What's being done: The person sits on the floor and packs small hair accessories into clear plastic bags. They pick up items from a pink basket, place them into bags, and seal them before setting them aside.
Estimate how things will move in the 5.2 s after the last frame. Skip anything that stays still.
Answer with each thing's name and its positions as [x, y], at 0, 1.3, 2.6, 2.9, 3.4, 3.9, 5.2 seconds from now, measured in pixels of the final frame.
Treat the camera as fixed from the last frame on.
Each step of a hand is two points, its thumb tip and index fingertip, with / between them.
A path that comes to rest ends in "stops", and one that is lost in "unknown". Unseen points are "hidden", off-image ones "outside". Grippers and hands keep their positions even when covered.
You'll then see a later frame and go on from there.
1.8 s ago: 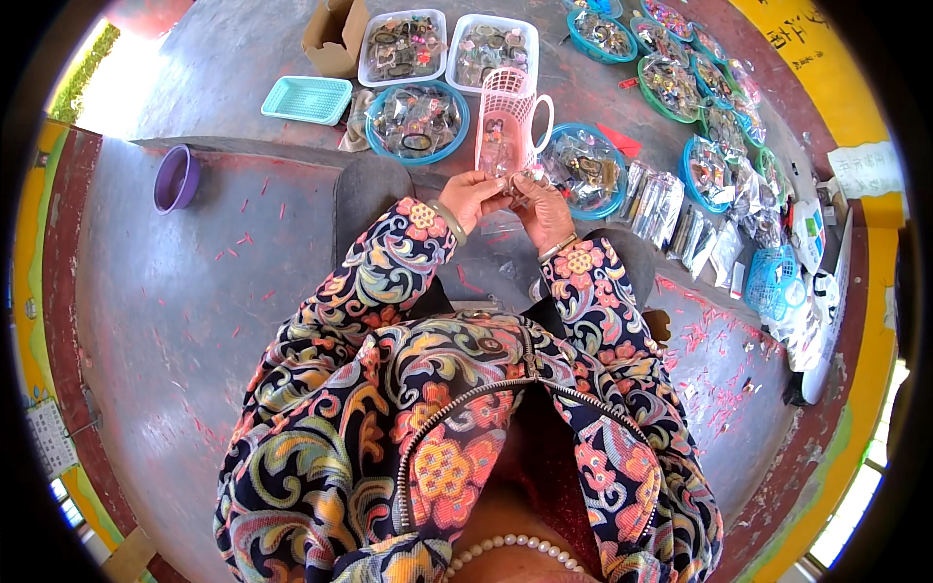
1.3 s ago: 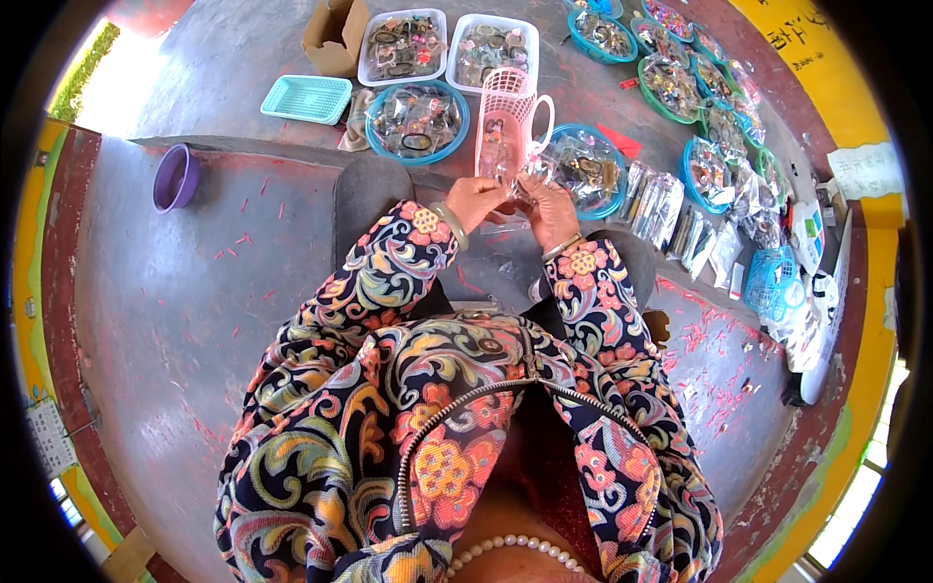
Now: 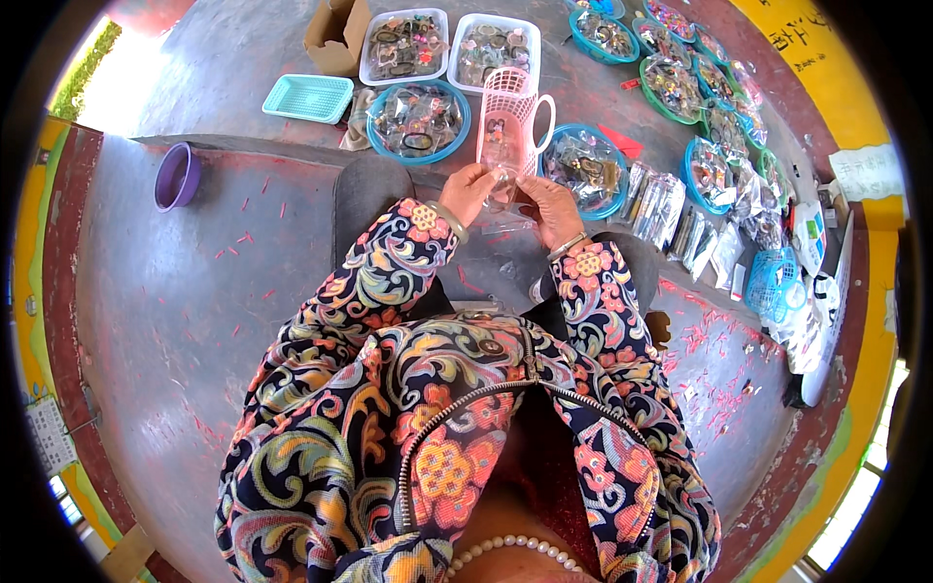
small clear plastic bag: [503, 201] [507, 201] [495, 179] [499, 177] [501, 177] [504, 174] [503, 164]
brown hair tie: [503, 187] [513, 204] [523, 170] [573, 154] hidden hidden hidden
flat brown hair clip: hidden hidden hidden hidden [596, 171] [595, 172] [566, 161]
left hand: [496, 174]/[497, 181] [508, 197]/[509, 202] [470, 167]/[478, 168] [473, 167]/[482, 168] [476, 172]/[486, 176] [487, 181]/[495, 187] [507, 180]/[514, 184]
right hand: [525, 179]/[516, 183] [526, 182]/[521, 184] [525, 168]/[527, 175] [579, 134]/[571, 140] [631, 182]/[632, 188] [607, 187]/[610, 187] [580, 187]/[568, 192]

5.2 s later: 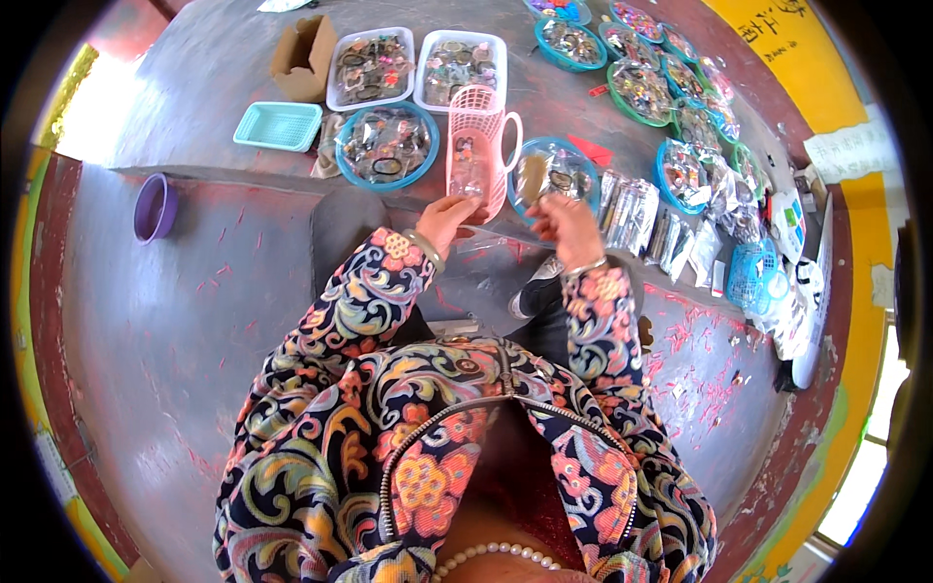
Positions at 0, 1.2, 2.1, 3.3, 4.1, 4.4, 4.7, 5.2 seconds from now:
small clear plastic bag: [469, 185] [471, 216] [475, 222] [472, 228] [469, 228] [473, 226] [475, 218] [479, 230]
flat brown hair clip: [532, 178] [477, 202] [478, 234] [469, 204] [468, 198] [471, 195] [491, 223] [504, 208]
left hand: [474, 201]/[482, 204] [472, 204]/[474, 199] [485, 221]/[492, 220] [472, 200]/[476, 203] [466, 195]/[475, 199] [475, 211]/[478, 213] [490, 232]/[492, 234] [478, 207]/[485, 216]
right hand: [547, 201]/[536, 208] [489, 216]/[484, 210] [491, 209]/[491, 212] [486, 216]/[485, 222] [486, 215]/[482, 220] [495, 202]/[493, 203] [497, 207]/[494, 205] [524, 191]/[517, 193]

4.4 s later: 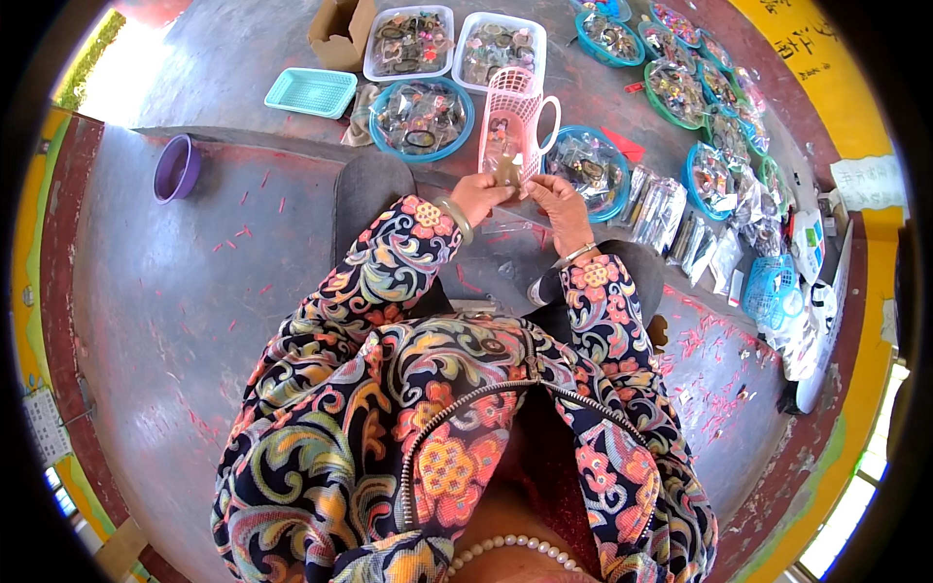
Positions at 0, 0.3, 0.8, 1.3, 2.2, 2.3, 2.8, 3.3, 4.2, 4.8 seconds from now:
small clear plastic bag: [506, 206] [509, 197] [513, 210] [501, 182] [498, 167] [499, 166] [498, 185] [501, 165] [501, 194] [502, 175]
flat brown hair clip: [507, 173] [525, 203] [539, 190] [523, 178] [506, 193] [506, 192] [505, 191] [504, 190] [504, 191] [531, 172]
left hand: [509, 191]/[511, 194] [523, 213]/[525, 216] [514, 186]/[520, 197] [493, 170]/[493, 172] [480, 157]/[486, 162] [481, 156]/[490, 162] [494, 166]/[505, 172] [486, 158]/[500, 167] [500, 169]/[510, 185] [467, 159]/[477, 166]
right hand: [531, 183]/[528, 185] [533, 188]/[529, 187] [561, 175]/[553, 176] [548, 184]/[543, 186] [517, 215]/[518, 219] [517, 214]/[518, 218] [516, 214]/[517, 216] [516, 217]/[517, 217] [516, 203]/[513, 210] [544, 182]/[542, 188]

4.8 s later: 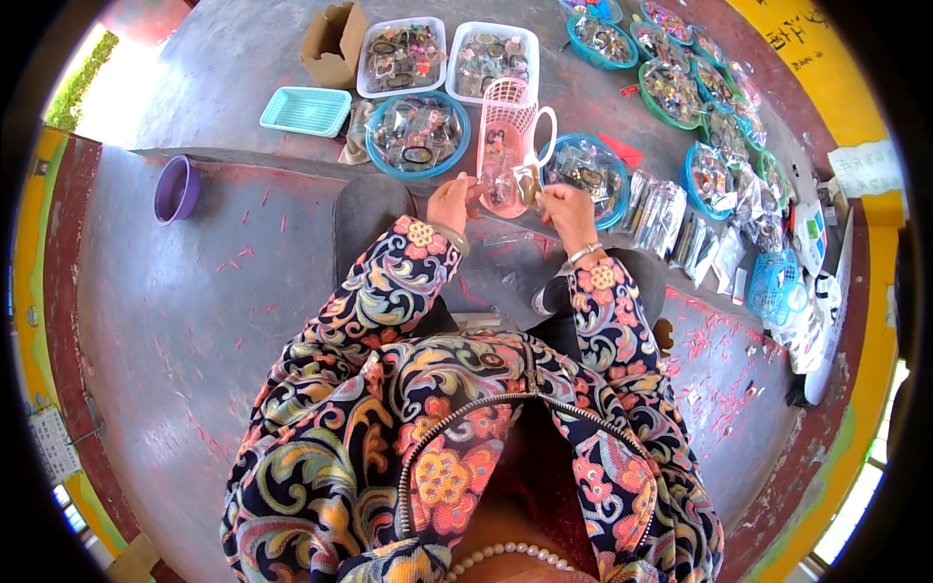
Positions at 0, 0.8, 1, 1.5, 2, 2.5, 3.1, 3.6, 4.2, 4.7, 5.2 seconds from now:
small clear plastic bag: [499, 189] [501, 188] [510, 192] [502, 187] [502, 188] [501, 189] [497, 181] [499, 206] [500, 210] stops
flat brown hair clip: [528, 185] [639, 169] hidden hidden hidden hidden hidden hidden hidden hidden hidden
black hair tie with beads: hidden hidden hidden hidden hidden [581, 180] [588, 174] [511, 198] stops
left hand: [463, 174]/[474, 181] [472, 179]/[482, 185] [484, 187]/[494, 191] [482, 192]/[492, 197] [488, 194]/[497, 199] [493, 202]/[502, 207] [499, 193]/[506, 199] [496, 193]/[501, 190] [498, 191]/[502, 186] stops
right hand: [541, 195]/[540, 201] [647, 154]/[640, 155] [622, 184]/[621, 185] [566, 197]/[567, 187] [583, 179]/[594, 170] [583, 185]/[598, 181] [598, 164]/[590, 171] [526, 201]/[520, 204] [529, 200]/[524, 198] stops

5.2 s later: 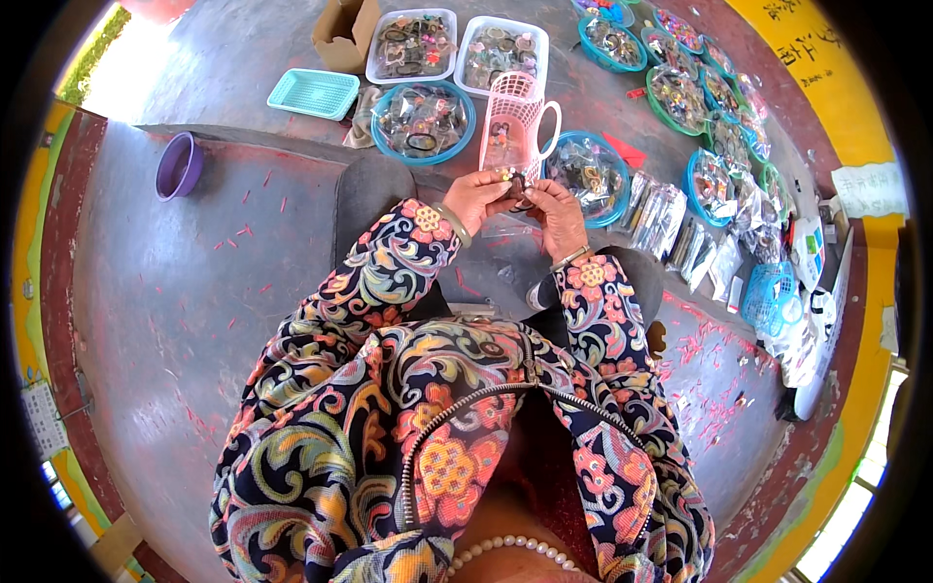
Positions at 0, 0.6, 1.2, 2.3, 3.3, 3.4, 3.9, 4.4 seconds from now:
small clear plastic bag: [506, 206] [508, 208] [508, 208] [509, 212] [508, 212] [508, 210] [505, 177] [504, 210]
black hair tie with beads: [518, 189] [522, 192] [522, 192] [523, 196] [522, 198] [523, 198] [523, 211] [526, 213]
left hand: [504, 183]/[513, 179] [508, 186]/[517, 182] [508, 187]/[519, 183] [510, 192]/[522, 189] [508, 189]/[518, 185] [510, 189]/[518, 185] [512, 198]/[509, 192] [514, 203]/[520, 201]

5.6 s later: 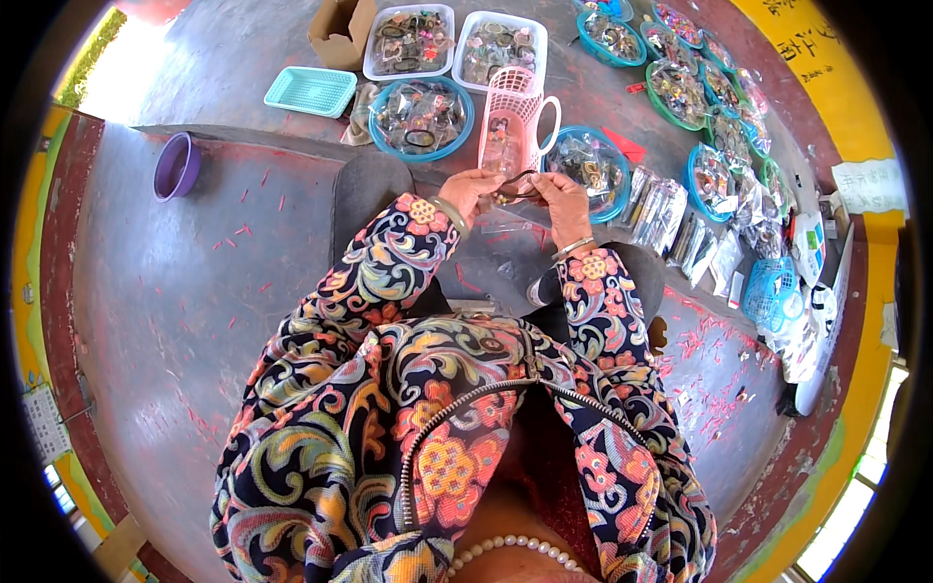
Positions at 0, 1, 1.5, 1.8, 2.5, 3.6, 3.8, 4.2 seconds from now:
pink plastic basket with handles: [510, 125] [510, 125] [514, 129] [517, 117] [516, 124] [531, 135] stops
small clear plastic bag: [503, 206] [499, 173] [502, 169] [497, 182] [506, 196] [520, 171] stops
black hair tie with beads: [519, 185] [542, 182] [525, 144] [516, 133] [528, 131] hidden hidden hidden
left hand: [501, 174]/[505, 179] [480, 169]/[484, 171] [484, 170]/[491, 170] [489, 173]/[494, 172] [509, 170]/[502, 176] [487, 166]/[495, 164] [494, 170]/[502, 168] [495, 172]/[503, 171]
right hand: [536, 177]/[529, 183] [556, 182]/[555, 182] [532, 148]/[530, 152] [521, 144]/[520, 148] [531, 137]/[536, 143] [596, 180]/[596, 183] [589, 190]/[592, 189] [593, 188]/[600, 188]

